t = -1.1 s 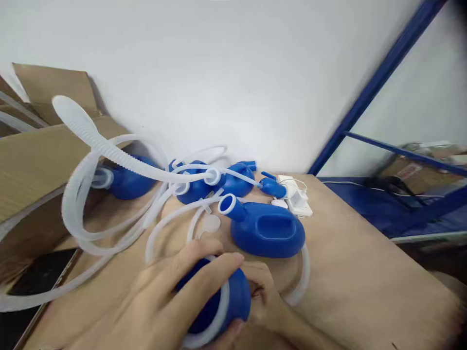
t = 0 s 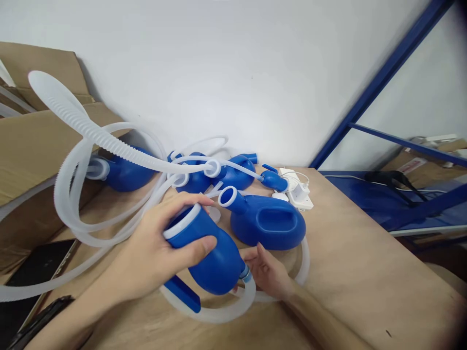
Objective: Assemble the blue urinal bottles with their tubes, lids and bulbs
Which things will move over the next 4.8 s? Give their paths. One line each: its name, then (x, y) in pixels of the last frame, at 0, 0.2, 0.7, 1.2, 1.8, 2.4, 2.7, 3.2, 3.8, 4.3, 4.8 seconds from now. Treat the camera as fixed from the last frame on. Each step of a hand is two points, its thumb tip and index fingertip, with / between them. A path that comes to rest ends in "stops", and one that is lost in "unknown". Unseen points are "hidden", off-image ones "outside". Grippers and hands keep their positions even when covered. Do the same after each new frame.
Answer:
blue bulb-shaped receiver with handle: (206, 253) (206, 260) (205, 273) (195, 238) (211, 231) (217, 243) (215, 245) (211, 263) (211, 263) (209, 281) (202, 257)
white corrugated tube: (271, 296) (264, 298) (302, 264) (257, 285) (204, 309) (207, 311) (212, 308) (208, 323) (225, 325) (312, 274) (246, 295)
small metal hose clamp: (246, 275) (242, 298) (237, 313) hidden hidden hidden hidden hidden hidden hidden hidden
left hand: (213, 235)/(214, 207) (213, 243)/(216, 212) (211, 245)/(217, 220) (202, 211)/(198, 200) (212, 213)/(204, 202) (216, 223)/(214, 210) (218, 229)/(210, 218) (215, 242)/(208, 229) (216, 256)/(214, 241) (223, 296)/(214, 267) (205, 238)/(199, 221)
right hand: (255, 248)/(228, 278) (239, 281)/(235, 308) (243, 301)/(259, 315) unknown

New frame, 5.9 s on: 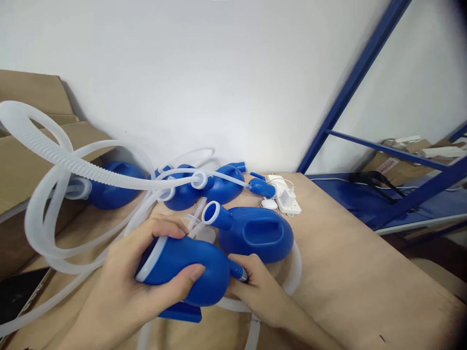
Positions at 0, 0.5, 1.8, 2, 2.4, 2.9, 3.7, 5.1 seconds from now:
blue bulb-shaped receiver with handle: (185, 271) (190, 269) (174, 264) (163, 254) (149, 233) (158, 242) (112, 226) (91, 220)
white corrugated tube: (233, 304) (234, 305) (223, 301) (213, 299) (211, 298) (211, 302) (214, 300) (212, 306)
left hand: (186, 254)/(177, 238) (191, 268)/(192, 239) (171, 281)/(185, 246) (163, 276)/(169, 231) (150, 246)/(151, 213) (165, 262)/(160, 218) (119, 230)/(115, 205) (92, 241)/(91, 197)
right hand: (206, 282)/(235, 288) (213, 279)/(232, 288) (224, 256)/(216, 259) (217, 242)/(212, 244) (206, 220)/(200, 222) (211, 223)/(207, 226) (231, 281)/(211, 221) (219, 253)/(223, 242)

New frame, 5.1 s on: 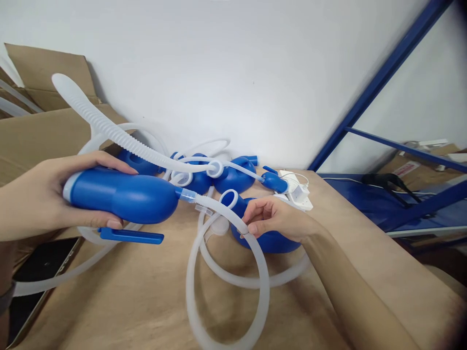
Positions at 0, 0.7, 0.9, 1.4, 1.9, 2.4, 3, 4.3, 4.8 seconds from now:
blue bulb-shaped receiver with handle: (123, 195) (146, 202) (174, 202) (180, 205) (199, 215) (206, 222) (215, 226) (191, 226) (184, 232)
small metal hose clamp: hidden hidden hidden hidden (246, 208) (249, 211) (254, 212) (233, 221) (218, 223)
left hand: (125, 214)/(121, 174) (147, 215)/(147, 181) (176, 216)/(173, 183) (184, 220)/(181, 184) (200, 226)/(199, 194) (206, 238)/(207, 202) (208, 239)/(219, 212) (185, 240)/(193, 206) unknown
right hand: (244, 234)/(243, 226) (234, 220)/(244, 213) (242, 198)/(248, 202) (249, 198)/(244, 190) (247, 201)/(242, 200) (244, 203)/(242, 202) (248, 199)/(247, 196) (246, 214)/(235, 191) (248, 227)/(237, 199)

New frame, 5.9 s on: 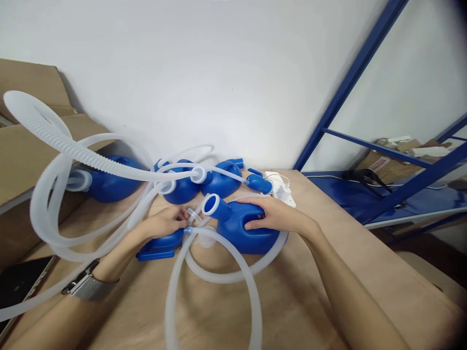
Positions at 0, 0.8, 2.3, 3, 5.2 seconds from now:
white corrugated tube: (225, 278) (235, 283) (236, 257) (223, 275) hidden
white lid with strap: (194, 216) (190, 203) (184, 204) (182, 200) (165, 190)
left hand: (196, 223)/(191, 222) (199, 214)/(197, 213) (197, 200)/(194, 204) (189, 189)/(194, 189) (181, 189)/(109, 133)
right hand: (243, 225)/(230, 202) (243, 224)/(231, 200) (268, 175)/(268, 173) (226, 174)/(222, 166) unknown

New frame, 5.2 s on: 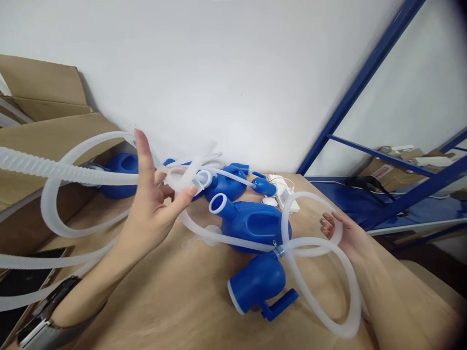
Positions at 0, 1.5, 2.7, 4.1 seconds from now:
blue urinal bottle: (254, 227) (245, 234) (247, 236) (249, 237)
white lid with strap: (191, 188) (209, 219) (213, 211) (210, 211)
left hand: (200, 188)/(134, 133) (213, 230)/(214, 204) (230, 222)/(220, 195) (215, 224)/(202, 222)

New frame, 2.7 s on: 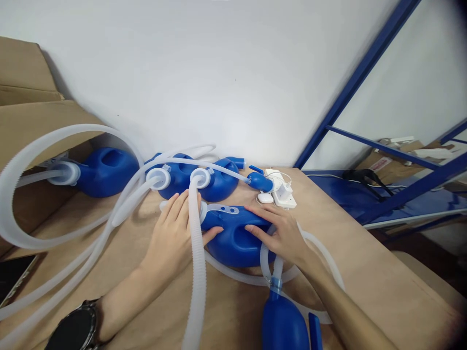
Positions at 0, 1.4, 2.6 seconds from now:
left hand: (219, 223)/(208, 194) (205, 224)/(191, 222) (202, 221)/(195, 211)

